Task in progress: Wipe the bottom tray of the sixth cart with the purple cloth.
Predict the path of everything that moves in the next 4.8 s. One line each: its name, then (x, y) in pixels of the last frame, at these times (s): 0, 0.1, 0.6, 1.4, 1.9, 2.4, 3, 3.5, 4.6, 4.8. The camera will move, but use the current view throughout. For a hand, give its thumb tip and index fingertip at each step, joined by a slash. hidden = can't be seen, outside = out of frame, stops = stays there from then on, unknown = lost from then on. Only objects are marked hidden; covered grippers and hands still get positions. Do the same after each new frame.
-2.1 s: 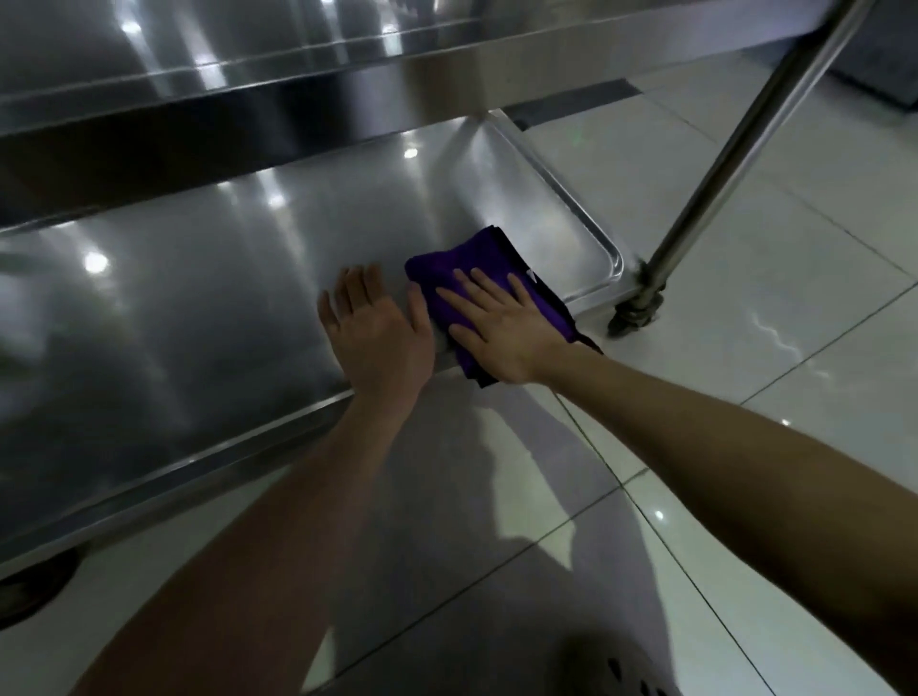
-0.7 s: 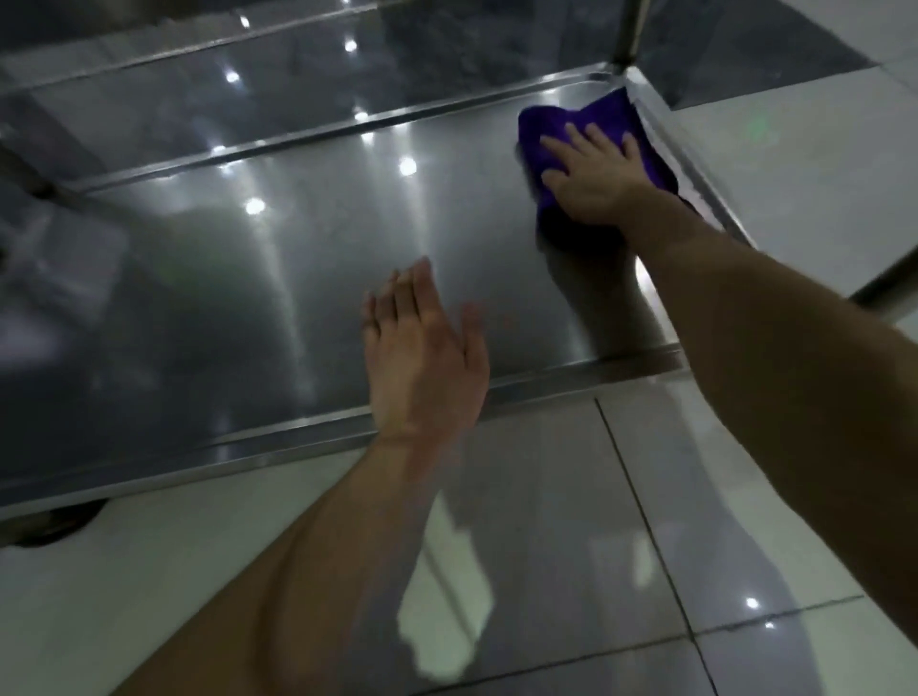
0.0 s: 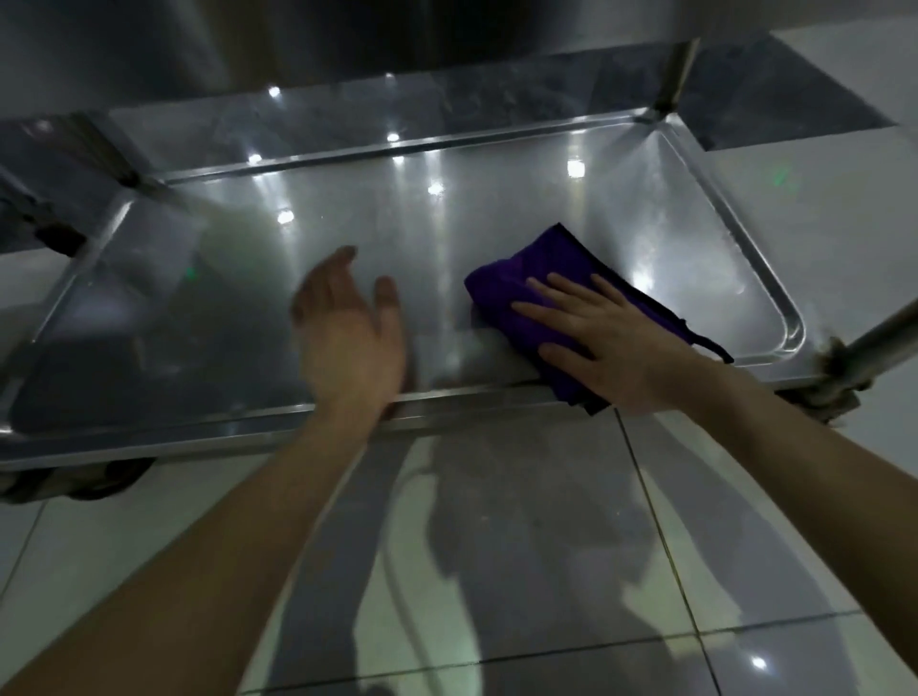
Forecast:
purple cloth: (562, 304) (568, 297) (463, 183) (406, 334) (357, 350) (199, 358) (189, 236) (141, 325) (72, 344) (72, 384)
left hand: (376, 280)/(346, 257) (301, 299)/(269, 274) (266, 318)/(233, 299) (261, 320)/(238, 306) (118, 336)/(107, 317) (87, 350)/(58, 321) (74, 353)/(9, 315) outside outside outside
right hand: (543, 344)/(518, 298) (544, 325)/(520, 281) (428, 197)/(422, 174) (375, 390)/(368, 329) (306, 383)/(327, 330) (140, 391)/(159, 347) (147, 262)/(142, 234) (112, 374)/(100, 314) outside/(11, 341) (6, 436)/(20, 384)

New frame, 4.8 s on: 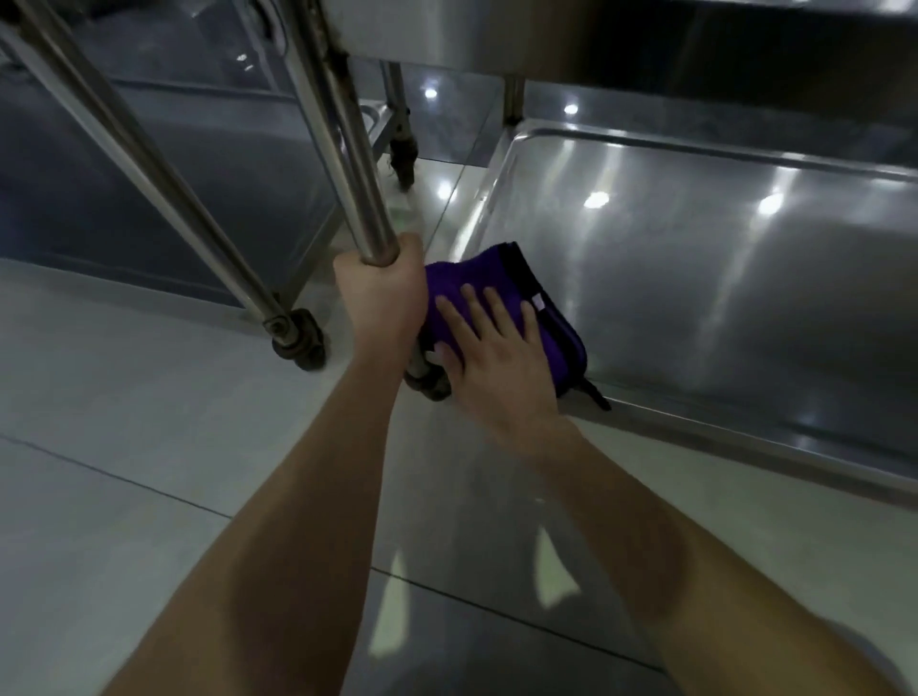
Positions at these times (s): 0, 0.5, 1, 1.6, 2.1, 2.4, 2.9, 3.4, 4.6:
purple cloth: (499, 313) (558, 338) (748, 382) (849, 411) outside (699, 374) (543, 391) hidden hidden
left hand: (411, 242)/(392, 256) (412, 251)/(399, 270) (438, 267)/(390, 285) (611, 350)/(575, 324) (570, 326)/(549, 308) (494, 326)/(485, 311) (420, 376)/(444, 336) (773, 188)/(704, 261) unknown
right hand: (447, 340)/(450, 296) (493, 340)/(509, 306) (699, 399)/(711, 352) (794, 436)/(808, 381) (888, 428)/(906, 393) (631, 362)/(643, 326) (537, 386)/(513, 351) unknown

